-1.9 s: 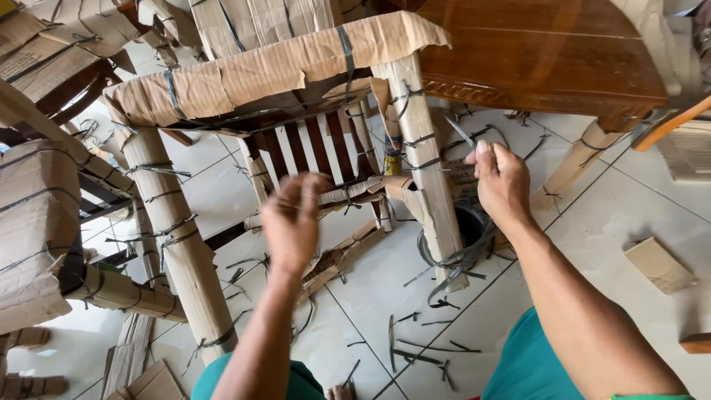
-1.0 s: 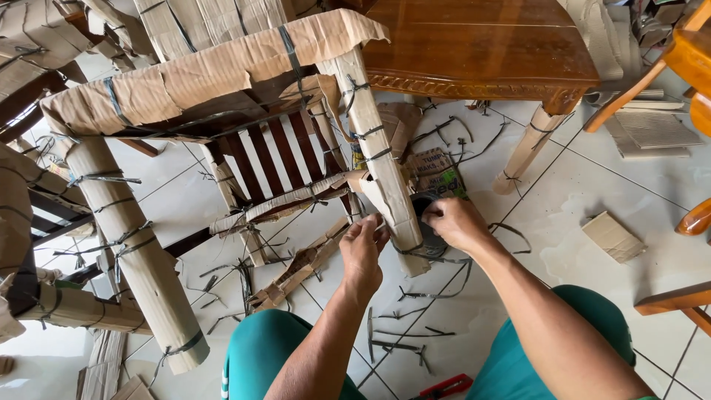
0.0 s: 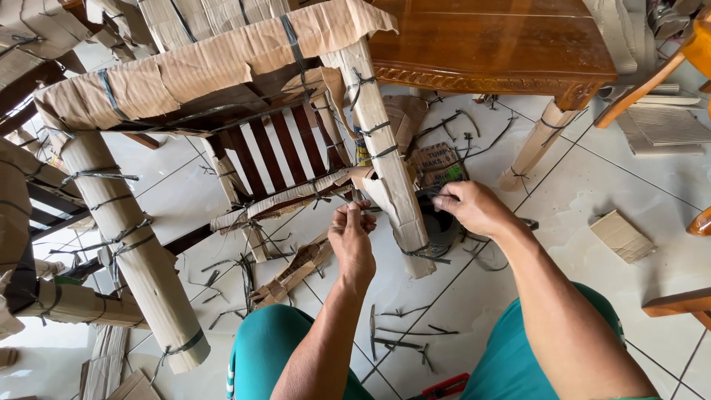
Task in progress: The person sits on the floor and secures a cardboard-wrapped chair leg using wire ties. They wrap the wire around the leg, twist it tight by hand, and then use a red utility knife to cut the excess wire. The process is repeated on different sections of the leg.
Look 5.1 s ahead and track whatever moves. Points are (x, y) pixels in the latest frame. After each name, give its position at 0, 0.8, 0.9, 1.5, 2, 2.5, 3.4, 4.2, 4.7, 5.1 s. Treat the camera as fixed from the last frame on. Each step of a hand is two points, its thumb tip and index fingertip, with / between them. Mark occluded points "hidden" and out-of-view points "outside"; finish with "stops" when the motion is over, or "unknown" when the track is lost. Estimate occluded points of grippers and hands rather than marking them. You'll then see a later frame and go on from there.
gray plastic tie string: (424, 194) (422, 195) (423, 202) (393, 263) (392, 255) (394, 253) (393, 275) (404, 211) (401, 214) (402, 221)
left hand: (352, 204)/(361, 207) (380, 202)/(386, 209) (385, 204)/(391, 210) (389, 209)/(389, 202) (391, 210)/(388, 205) (392, 208)/(388, 205) (385, 207)/(385, 206) (407, 216)/(405, 215) (397, 228)/(390, 210) (396, 223)/(403, 222)
right hand: (438, 202)/(437, 206) (438, 192)/(437, 203) (436, 199)/(429, 210) (380, 262)/(382, 266) (379, 276)/(385, 285) (403, 248)/(391, 251) (391, 355)/(404, 353) (410, 208)/(407, 203) (424, 196)/(422, 203) (411, 210)/(409, 219)

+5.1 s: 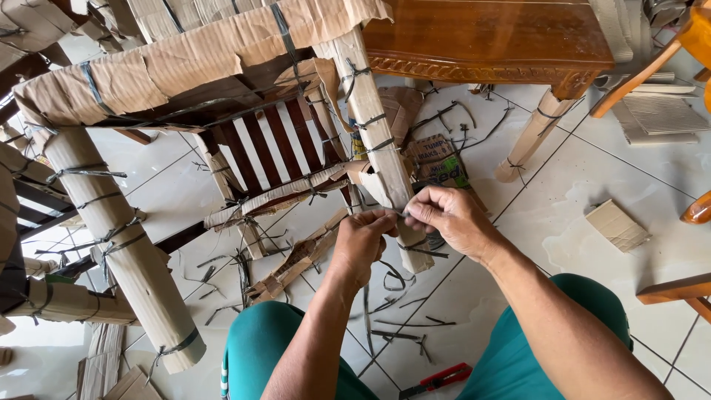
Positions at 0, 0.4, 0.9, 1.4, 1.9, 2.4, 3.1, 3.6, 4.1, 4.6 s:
gray plastic tie string: (399, 216) (402, 213) (400, 211) (398, 204) (400, 205) (399, 203) (386, 207) (398, 205) (393, 206) (386, 208)
left hand: (393, 217)/(400, 216) (394, 210)/(398, 215) (390, 208)/(390, 212) (393, 210)/(375, 205) (401, 210)/(384, 202) (384, 213)/(385, 212) (384, 213)/(386, 214) (378, 213)/(382, 214) (387, 215)/(389, 216) (396, 214)/(393, 220)
right hand: (408, 204)/(406, 213) (412, 223)/(411, 224) (415, 210)/(402, 207) (415, 200)/(402, 189) (420, 194)/(418, 198) (428, 187)/(429, 195) (399, 195)/(397, 206) (431, 176)/(424, 186) (412, 205)/(412, 218) (404, 222)/(403, 228)

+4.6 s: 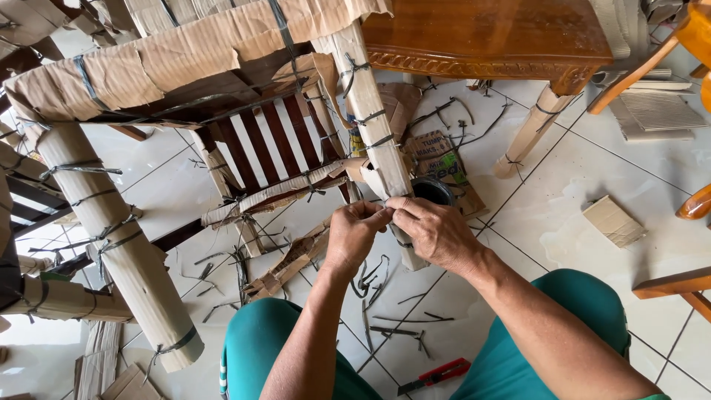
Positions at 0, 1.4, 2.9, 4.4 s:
left hand: (394, 210)/(391, 216) (379, 217)/(369, 192) (380, 210)/(381, 212) (401, 207)/(402, 204)
right hand: (402, 218)/(401, 225) (392, 208)/(394, 200) (410, 198)/(416, 203) (421, 181)/(413, 178)

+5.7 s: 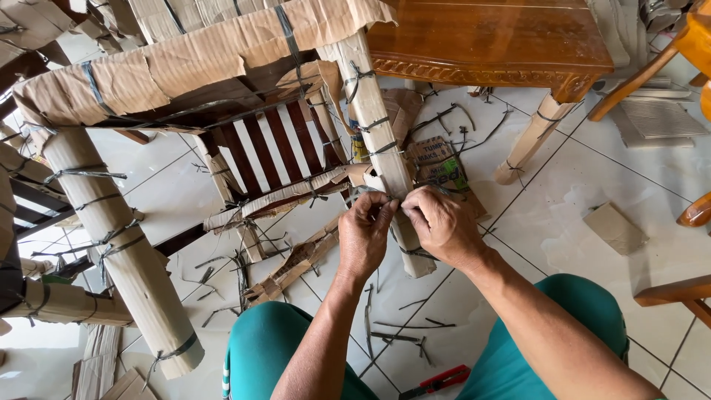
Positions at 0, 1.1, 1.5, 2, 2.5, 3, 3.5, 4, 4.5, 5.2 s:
gray plastic tie string: (397, 199) (388, 186) (387, 182) (381, 182) (382, 175) stops
left hand: (391, 203)/(389, 209) (393, 201)/(389, 204) (393, 204)/(388, 209) (393, 203)/(389, 207) (393, 204)/(388, 207) (392, 203)/(388, 208) (393, 204)/(389, 208) (391, 200)/(391, 203) (392, 223)/(379, 193) (389, 218)/(378, 193)
right hand: (406, 208)/(406, 210) (410, 205)/(406, 201) (413, 205)/(422, 200) (407, 202)/(417, 195) (411, 202)/(411, 210) (469, 170)/(465, 171) (407, 205)/(392, 187) (402, 209)/(402, 201) (400, 210)/(393, 209) (404, 214)/(400, 208)

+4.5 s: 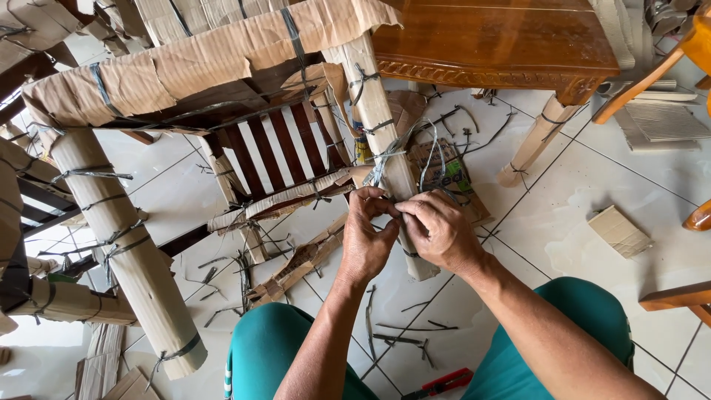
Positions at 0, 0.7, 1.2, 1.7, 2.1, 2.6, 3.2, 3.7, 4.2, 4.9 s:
gray plastic tie string: (392, 178) (391, 176) (390, 176) (390, 176) (390, 182) (389, 184) (389, 184) (390, 192) stops
left hand: (396, 224)/(383, 195) (393, 220)/(382, 195) (390, 217)/(391, 209) (390, 215)/(392, 213) (396, 219)/(402, 222) (396, 218)/(401, 221) (397, 225)/(397, 225) (380, 212)/(384, 217) (393, 219)/(392, 219) (386, 224)/(387, 228)
right hand: (404, 212)/(397, 210) (407, 216)/(404, 210) (408, 221)/(404, 217) (410, 216)/(403, 219) (409, 212)/(403, 218) (408, 214)/(404, 217) (407, 209)/(408, 210) (418, 203)/(420, 209) (411, 207)/(416, 212) (426, 197)/(429, 201)

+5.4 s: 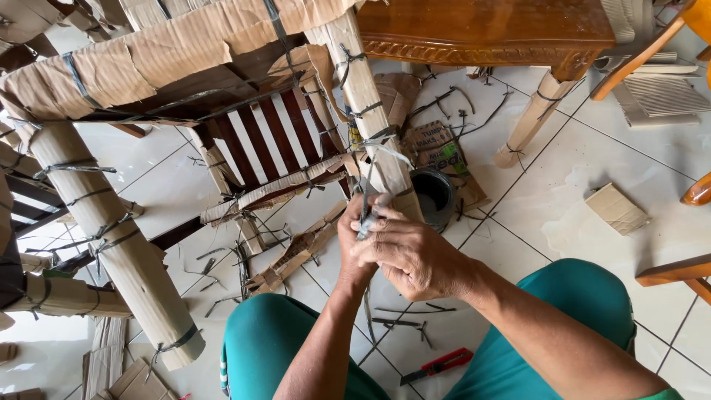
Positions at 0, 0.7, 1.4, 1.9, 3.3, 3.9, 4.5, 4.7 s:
gray plastic tie string: (372, 194) (382, 195) (382, 195) (387, 197) (382, 201) stops
red utility knife: (439, 366) (439, 366) (431, 366) (426, 342) (418, 227) (403, 224) (403, 229) (397, 241)
left hand: (385, 217)/(385, 205) (289, 212)/(309, 214) (332, 210)/(349, 225) (389, 209)/(376, 194) (375, 210)/(386, 219) (375, 213)/(380, 223) (377, 220)/(383, 228) (370, 216)/(378, 219)
right hand: (366, 256)/(366, 268) (420, 324)/(419, 329) (446, 357)/(441, 355) (459, 340)/(444, 349) (438, 250)/(429, 233) (423, 253)/(418, 239) (423, 257)/(423, 244) (412, 261)/(411, 250)

